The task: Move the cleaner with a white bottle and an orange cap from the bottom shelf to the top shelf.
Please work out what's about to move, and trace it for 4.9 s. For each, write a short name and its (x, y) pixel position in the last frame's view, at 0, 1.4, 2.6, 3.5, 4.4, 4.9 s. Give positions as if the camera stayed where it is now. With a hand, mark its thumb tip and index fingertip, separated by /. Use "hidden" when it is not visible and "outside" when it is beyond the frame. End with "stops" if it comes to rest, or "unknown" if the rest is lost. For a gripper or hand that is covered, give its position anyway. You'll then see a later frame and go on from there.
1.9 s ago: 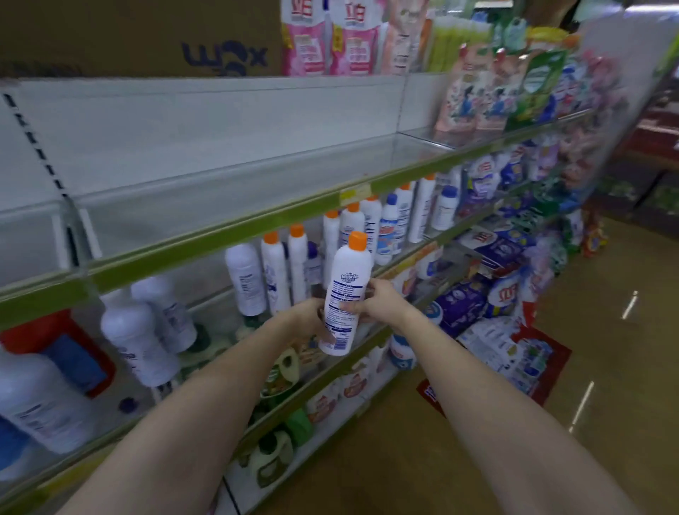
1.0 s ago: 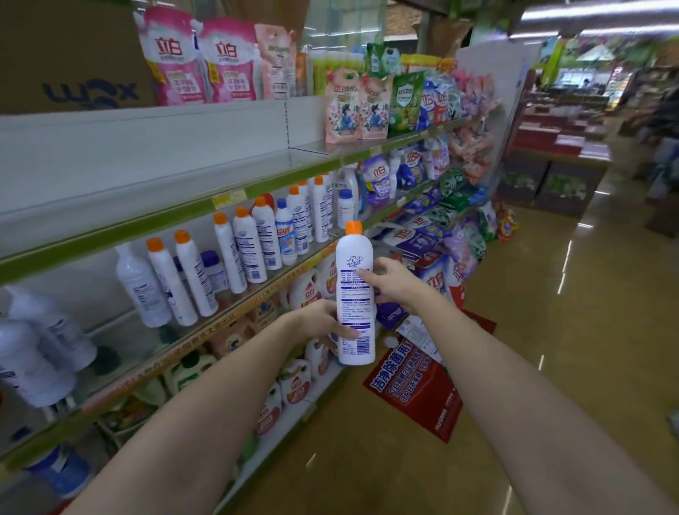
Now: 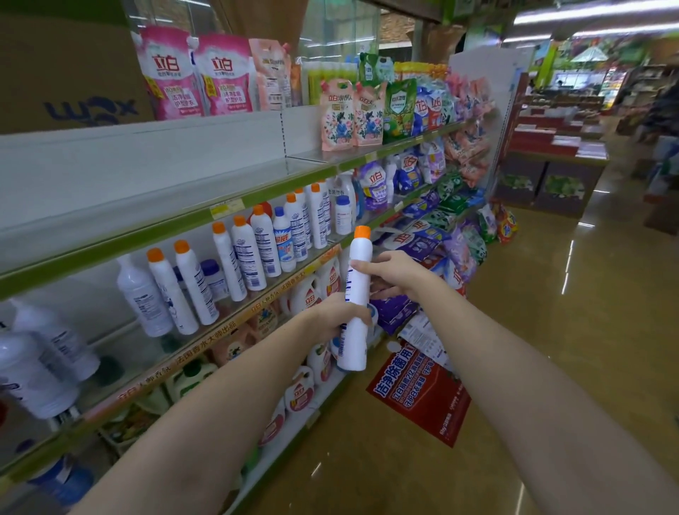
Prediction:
white cleaner bottle with orange cap: (356, 298) (289, 290) outside outside hidden outside
left hand: (376, 326)/(369, 308) (294, 311)/(295, 297) outside outside outside outside
right hand: (351, 266)/(365, 270) (278, 253)/(296, 248) outside unknown

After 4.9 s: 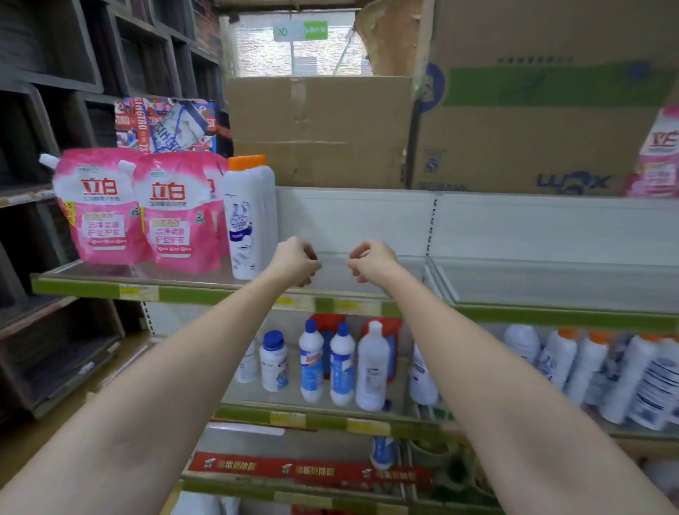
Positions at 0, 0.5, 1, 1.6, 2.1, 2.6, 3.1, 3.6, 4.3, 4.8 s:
white cleaner bottle with orange cap: (556, 362) (556, 362) (556, 362) (553, 372) (548, 372) (566, 386) outside outside outside outside
left hand: (315, 264)/(314, 267) (493, 339)/(488, 342) (545, 385)/(533, 385) (539, 379)/(540, 377) (519, 376)/(522, 375) (541, 383)/(546, 371) outside outside outside outside
right hand: (349, 263)/(352, 261) (542, 356)/(550, 355) (588, 395)/(592, 394) (560, 386)/(563, 375) (540, 373)/(553, 376) (565, 397)/(572, 388) outside outside outside outside

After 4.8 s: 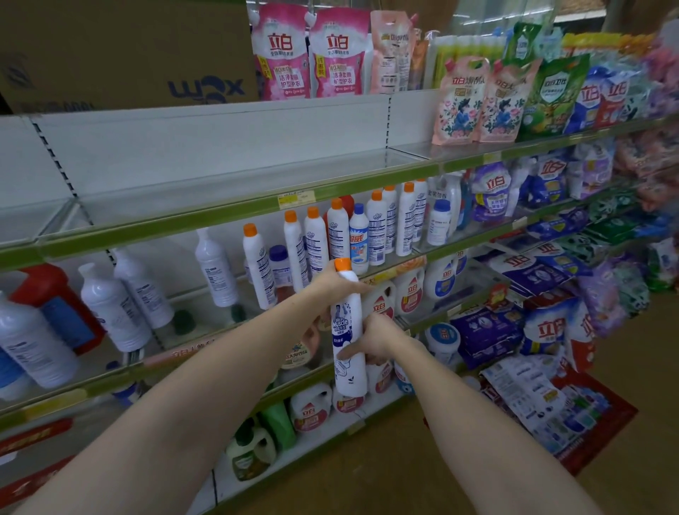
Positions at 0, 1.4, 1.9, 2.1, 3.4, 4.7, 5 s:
white cleaner bottle with orange cap: (347, 328) (113, 186) outside outside outside hidden hidden
left hand: (373, 284)/(349, 269) (95, 85)/(104, 101) outside outside outside (230, 240)/(224, 244) (247, 275)/(244, 280)
right hand: (341, 357)/(351, 342) (119, 221)/(115, 209) outside outside outside (264, 254)/(258, 257) (266, 278)/(268, 277)

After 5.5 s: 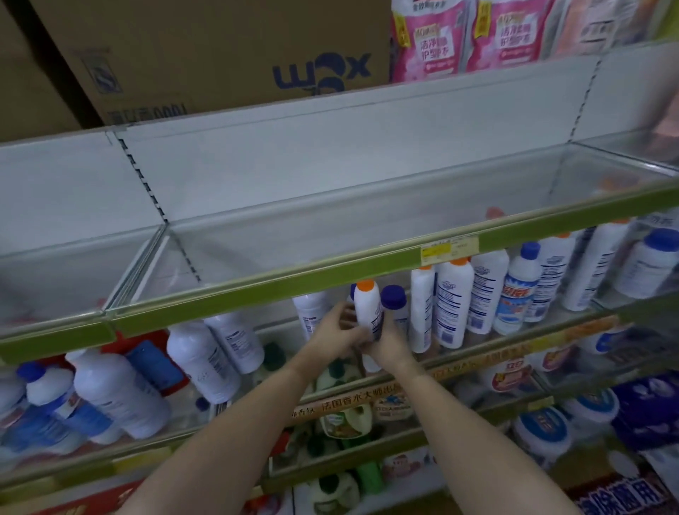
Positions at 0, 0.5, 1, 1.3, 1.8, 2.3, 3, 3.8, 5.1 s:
white cleaner bottle with orange cap: (369, 323) (359, 330) (360, 365) (367, 388) (382, 384) (369, 373) (332, 394) (88, 334) outside
left hand: (373, 330)/(362, 310) (375, 328)/(363, 310) (367, 320)/(354, 321) (371, 338)/(353, 342) (392, 342)/(369, 355) (379, 345)/(358, 335) (348, 345)/(328, 348) (121, 295)/(122, 271) outside
right hand: (358, 345)/(369, 320) (350, 360)/(366, 328) (341, 394)/(346, 374) (349, 417)/(357, 396) (377, 406)/(388, 381) (371, 410)/(373, 372) (324, 435)/(337, 398) (123, 383)/(155, 332) outside

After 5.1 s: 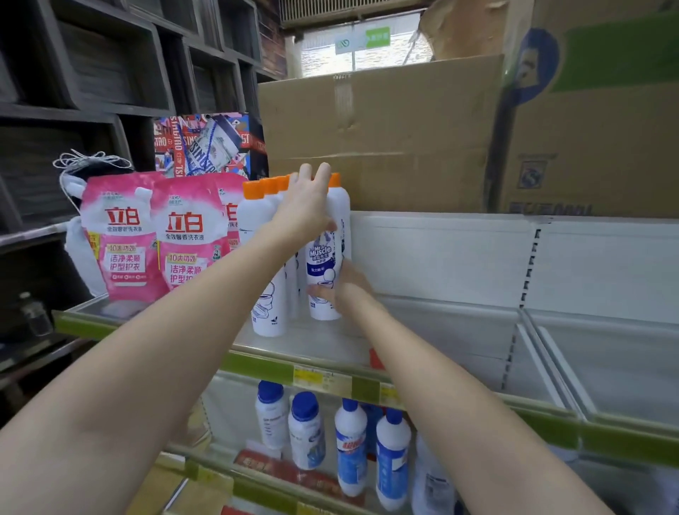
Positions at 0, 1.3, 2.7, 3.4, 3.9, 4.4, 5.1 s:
left hand: (336, 228)/(328, 178) (468, 311)/(465, 298) outside outside outside outside outside
right hand: (296, 289)/(328, 264) (494, 348)/(498, 337) outside outside outside outside outside

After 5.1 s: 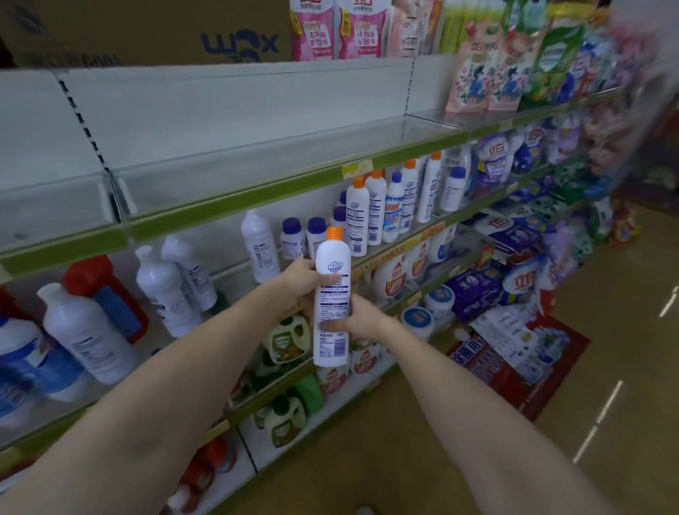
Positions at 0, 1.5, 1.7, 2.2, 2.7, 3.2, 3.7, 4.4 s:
white cleaner bottle with orange cap: (332, 297) (303, 309) (308, 300) (319, 273) (197, 258) outside outside outside
left hand: (340, 279)/(332, 276) (325, 277)/(297, 282) (326, 272)/(300, 270) (337, 236)/(321, 241) (200, 220)/(180, 218) outside outside outside
right hand: (321, 329)/(324, 306) (294, 350)/(313, 308) (302, 335)/(326, 304) (306, 315)/(324, 286) (185, 311)/(213, 277) outside outside outside

